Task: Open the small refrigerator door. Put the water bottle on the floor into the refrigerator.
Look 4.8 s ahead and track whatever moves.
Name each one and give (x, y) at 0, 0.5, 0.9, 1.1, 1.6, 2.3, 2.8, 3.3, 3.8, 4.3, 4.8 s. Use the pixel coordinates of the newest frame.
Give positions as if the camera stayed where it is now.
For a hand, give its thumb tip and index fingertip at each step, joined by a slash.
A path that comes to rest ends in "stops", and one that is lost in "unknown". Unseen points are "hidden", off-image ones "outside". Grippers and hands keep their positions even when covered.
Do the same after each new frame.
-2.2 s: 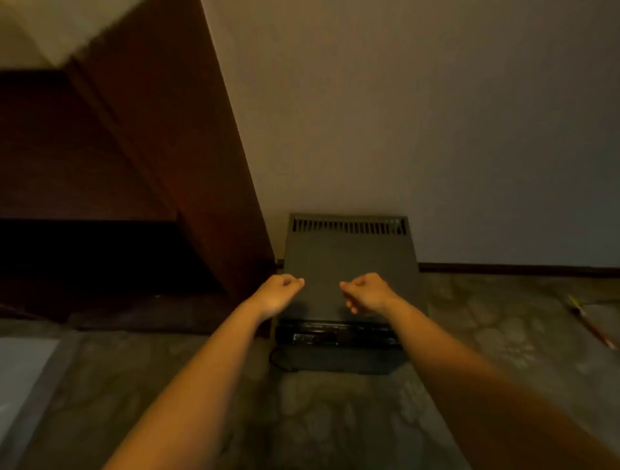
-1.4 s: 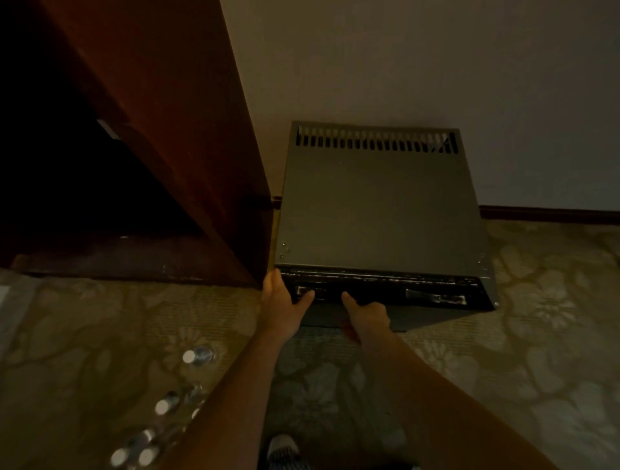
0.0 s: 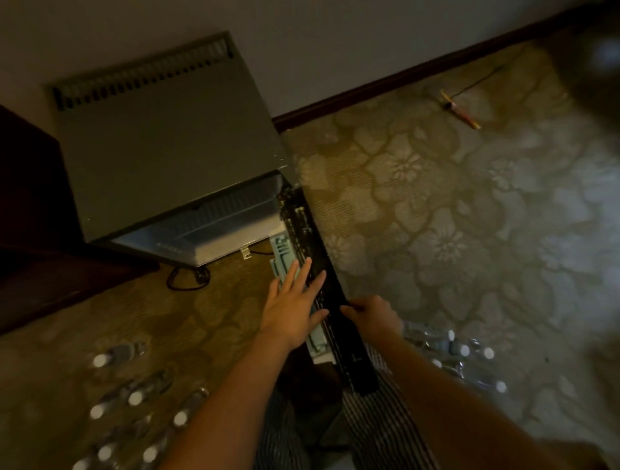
black mini refrigerator door: (322, 291) (361, 262) (379, 244) (383, 238) (341, 221) stops
clear water bottle with white cap: (191, 407) (191, 407) (191, 407) (191, 407) (191, 407) (191, 407) (191, 407) (191, 407) (191, 407) (188, 407) (166, 419)
left hand: (327, 305)/(324, 266) (381, 270)/(374, 233) (394, 237)/(384, 209) (377, 231)/(375, 210) (248, 271)/(246, 274) (201, 243)/(201, 248) (164, 311)/(161, 305) (115, 456)/(110, 441) (178, 447)/(171, 427) (198, 427)/(178, 409) (179, 420)/(154, 405)
right hand: (342, 304)/(343, 305) (406, 256)/(405, 260) (422, 221)/(420, 233) (401, 208)/(399, 213) (269, 236)/(272, 241) (218, 228)/(223, 233) (185, 292)/(193, 285) (152, 415)/(155, 401) (176, 429)/(172, 413) (182, 419)/(183, 408) (138, 434)/(147, 435)

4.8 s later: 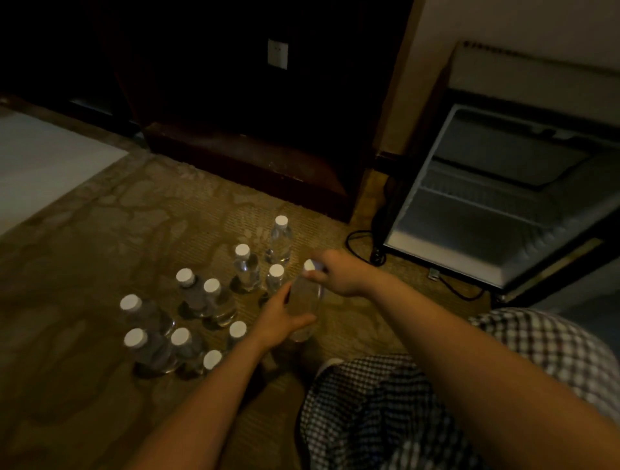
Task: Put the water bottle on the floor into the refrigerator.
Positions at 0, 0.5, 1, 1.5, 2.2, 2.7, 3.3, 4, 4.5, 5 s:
clear water bottle with white cap: (305, 300) (437, 201) (610, 144) (521, 184) (450, 222) (441, 217) (438, 202) (434, 191) (432, 184) (432, 184)
left hand: (316, 316)/(305, 278) (445, 212)/(437, 177) outside/(619, 120) (528, 194)/(521, 175) (439, 229)/(439, 225) (427, 227)/(423, 218) (427, 218)/(426, 209) unknown
right hand: (299, 271)/(312, 276) (452, 136)/(449, 144) outside (529, 169)/(526, 153) (445, 219)/(448, 205) (432, 220)/(440, 207) (437, 212)/(434, 209) unknown

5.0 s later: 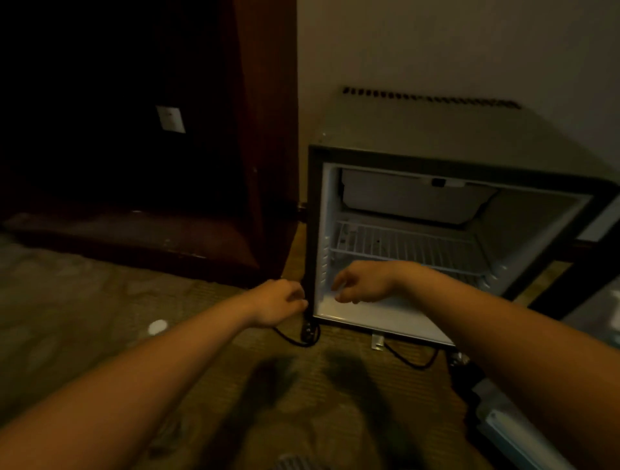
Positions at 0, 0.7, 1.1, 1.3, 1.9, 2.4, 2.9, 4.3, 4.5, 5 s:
clear water bottle with white cap: hidden outside outside outside outside (99, 442) (257, 318) (353, 293) (351, 286) (340, 265)
left hand: (307, 301)/(306, 298) outside outside outside outside (111, 466)/(119, 401) (282, 334)/(267, 279) (351, 303)/(348, 293) (341, 301)/(338, 289) (340, 285)/(339, 276)
right hand: (334, 297)/(329, 290) outside outside outside outside (39, 428)/(66, 392) (226, 274)/(239, 244) (345, 287)/(349, 271) (343, 282)/(347, 267) (336, 260)/(347, 254)

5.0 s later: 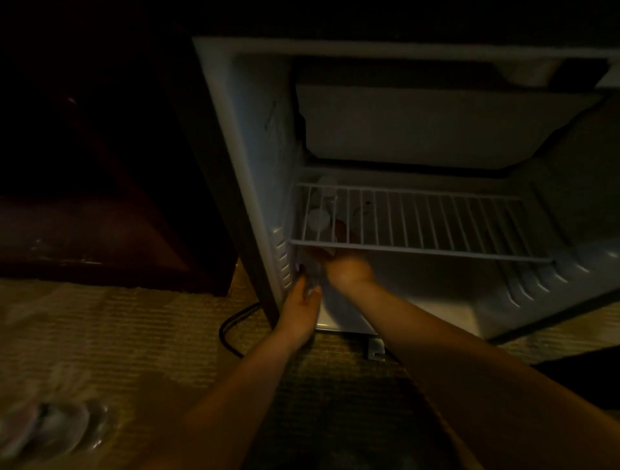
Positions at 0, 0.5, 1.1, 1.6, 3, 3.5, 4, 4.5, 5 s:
left hand: (318, 283)/(316, 266) (322, 281)/(314, 264) (286, 368)/(290, 354) outside outside unknown
right hand: (309, 246)/(325, 231) (312, 256)/(325, 239) (307, 347)/(313, 322) unknown

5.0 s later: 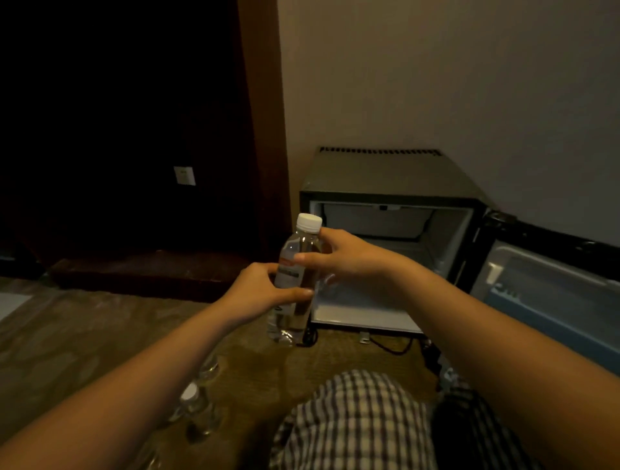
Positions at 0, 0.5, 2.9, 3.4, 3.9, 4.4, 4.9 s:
clear water bottle with white cap: (296, 281) (356, 249) (356, 262) (355, 257) stops
left hand: (312, 293)/(308, 275) (364, 263)/(360, 252) (353, 288)/(351, 282) (351, 283)/(349, 279) (339, 293)/(342, 300) (270, 291)/(267, 293) (158, 391)/(163, 384)
right hand: (293, 256)/(290, 242) (355, 233)/(352, 222) (360, 282)/(359, 284) (362, 283)/(364, 284) (352, 294)/(350, 292) (296, 283)/(293, 278) (171, 360)/(166, 343)

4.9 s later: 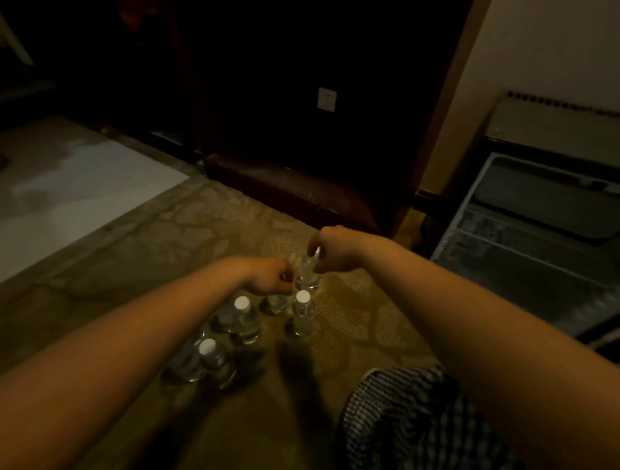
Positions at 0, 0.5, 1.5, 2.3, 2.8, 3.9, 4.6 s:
clear water bottle with white cap: (303, 313) (303, 313) (306, 303) (444, 235) (541, 233) (490, 286) (472, 269)
left hand: (294, 288)/(294, 284) (286, 324)/(290, 314) (310, 309)/(308, 284) (465, 250)/(461, 232) (579, 242)/(561, 220) (492, 283)/(483, 279) (469, 276)/(468, 269)
right hand: (312, 266)/(307, 250) (308, 301)/(311, 293) (309, 278)/(306, 273) (478, 191)/(467, 172) (580, 202)/(573, 192) (501, 270)/(502, 261) (480, 260)/(477, 263)

